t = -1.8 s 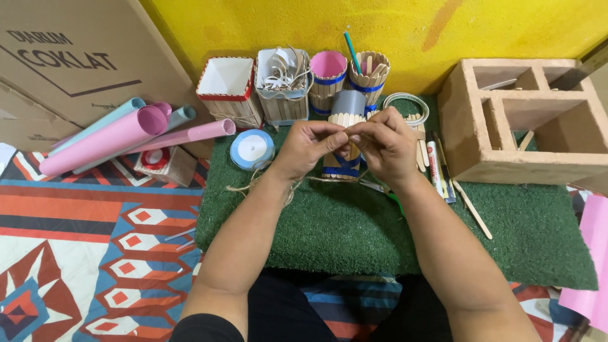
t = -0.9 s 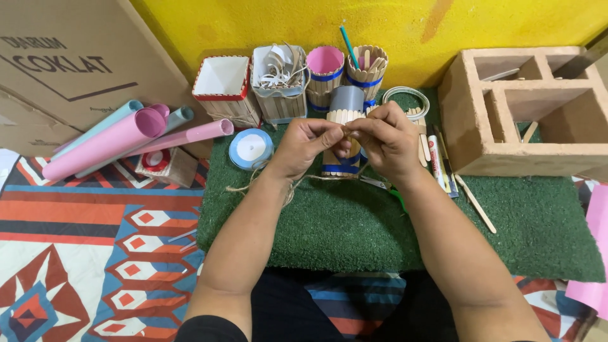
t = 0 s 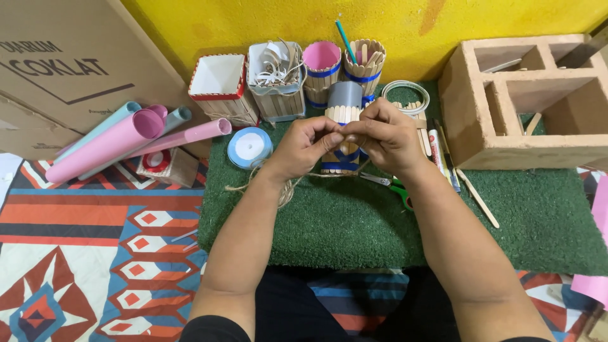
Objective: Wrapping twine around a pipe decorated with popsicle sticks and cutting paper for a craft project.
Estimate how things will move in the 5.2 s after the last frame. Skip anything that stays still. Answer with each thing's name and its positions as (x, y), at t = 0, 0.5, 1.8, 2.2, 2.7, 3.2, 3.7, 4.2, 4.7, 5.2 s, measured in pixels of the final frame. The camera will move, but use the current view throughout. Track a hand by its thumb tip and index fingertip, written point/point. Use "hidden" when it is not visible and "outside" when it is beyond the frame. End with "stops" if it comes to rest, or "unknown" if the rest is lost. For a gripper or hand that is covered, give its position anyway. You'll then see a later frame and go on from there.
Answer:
left hand: (342, 135)/(346, 138) (343, 130)/(348, 128) (339, 128)/(344, 125) (339, 140)/(342, 147) (340, 129)/(346, 129) (340, 144)/(342, 147) (340, 137)/(346, 140) (342, 136)/(346, 135) (341, 143)/(343, 142) (342, 128)/(346, 127)

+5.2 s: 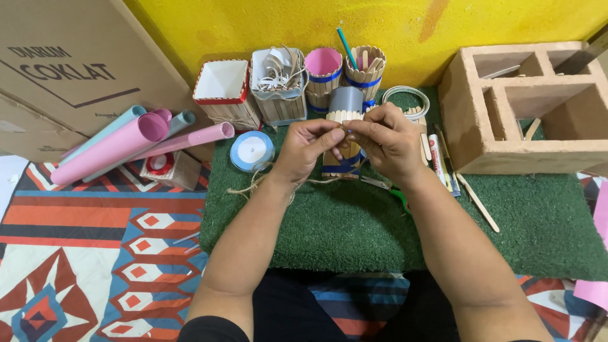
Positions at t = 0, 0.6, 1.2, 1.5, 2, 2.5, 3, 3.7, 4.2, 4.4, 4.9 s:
left hand: (343, 131)/(347, 130) (340, 147)/(345, 149) (341, 136)/(346, 138) (341, 141)/(343, 143) (342, 137)/(345, 140) (340, 138)/(345, 139) (342, 137)/(346, 139) (339, 141)/(341, 142) (339, 136)/(343, 140) (338, 130)/(342, 129) (337, 143)/(343, 145)
right hand: (348, 129)/(349, 124) (346, 143)/(342, 141) (345, 136)/(345, 130) (345, 137)/(343, 132) (347, 134)/(346, 130) (347, 135)/(342, 129) (346, 134)/(344, 131) (345, 135)/(340, 130) (345, 131)/(341, 127) (344, 127)/(341, 123) (345, 137)/(338, 133)

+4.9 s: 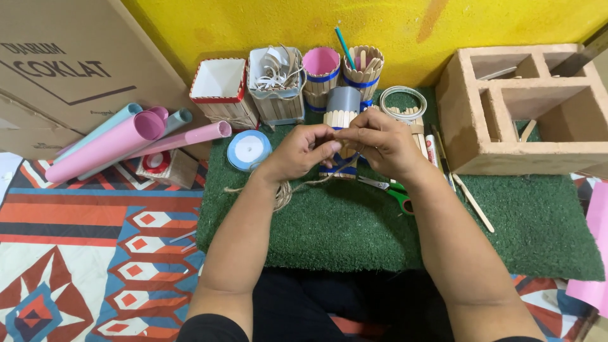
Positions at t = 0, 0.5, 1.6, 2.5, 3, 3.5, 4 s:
left hand: (337, 144)/(343, 145) (334, 125)/(345, 133) (339, 132)/(344, 137) (340, 141)/(339, 146) (336, 128)/(340, 129) (336, 151)/(338, 154) (341, 137)/(344, 135)
right hand: (345, 138)/(339, 134) (348, 127)/(344, 123) (347, 127)/(344, 122) (346, 134)/(339, 132) (346, 129)/(342, 122) (346, 138)/(335, 138) (344, 128)/(339, 126)

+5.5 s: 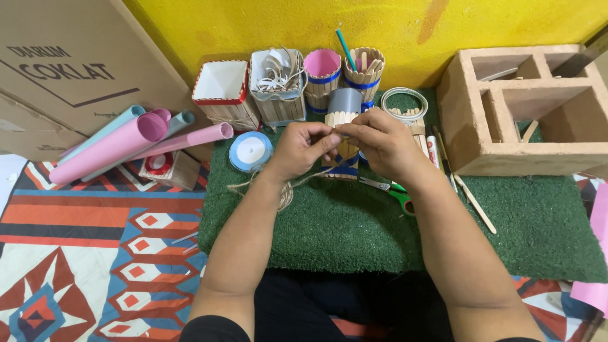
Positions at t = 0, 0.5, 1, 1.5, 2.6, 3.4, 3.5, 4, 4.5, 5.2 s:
left hand: (337, 137)/(340, 141) (340, 139)/(340, 143) (337, 134)/(340, 136) (339, 141)/(342, 144) (335, 141)/(333, 152) (342, 140)/(342, 139) (345, 149)/(342, 137) (339, 139)/(343, 141) (336, 135)/(339, 140) (321, 118)/(326, 122)
right hand: (348, 135)/(339, 130) (345, 135)/(339, 133) (344, 131)/(340, 127) (347, 134)/(337, 132) (348, 130)/(335, 129) (347, 129)/(342, 126) (349, 128)/(343, 126) (349, 130)/(342, 129) (356, 125)/(348, 115) (407, 205)/(407, 185)

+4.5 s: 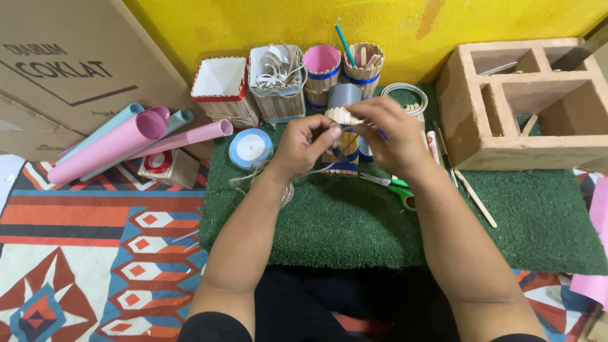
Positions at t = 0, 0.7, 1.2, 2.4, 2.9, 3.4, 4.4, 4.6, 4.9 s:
green-handled scissors: (394, 186) (395, 187) (396, 178) (337, 137) (337, 137) (337, 137) (341, 136) stops
left hand: (336, 131)/(340, 136) (321, 113)/(326, 118) (318, 110)/(325, 115) (315, 105)/(315, 107) (316, 107)/(315, 109) (318, 109)/(317, 112) (315, 108)/(318, 111) stops
right hand: (356, 121)/(348, 110) (408, 201)/(408, 181) (404, 198)/(391, 169) (345, 156)/(331, 140) (344, 157)/(331, 139) (344, 157)/(332, 141) (351, 155)/(333, 146) stops

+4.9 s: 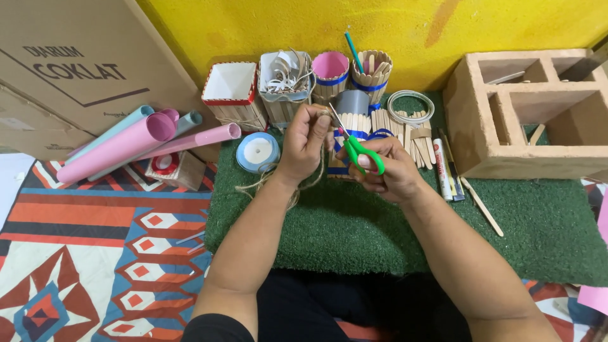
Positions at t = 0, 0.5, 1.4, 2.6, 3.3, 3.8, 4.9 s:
green-handled scissors: (351, 142) (363, 137) (415, 137) hidden (415, 147) stops
left hand: (323, 117)/(328, 119) (323, 116)/(328, 121) (315, 112)/(313, 112) (353, 147)/(356, 154) (354, 153)/(355, 158) (347, 148)/(351, 153) (343, 157)/(336, 162)
right hand: (360, 160)/(341, 153) (366, 159)/(351, 143) (420, 152)/(425, 150) (357, 150)/(357, 145) (359, 154)/(362, 156) (359, 157)/(361, 161) (355, 169)/(360, 174)

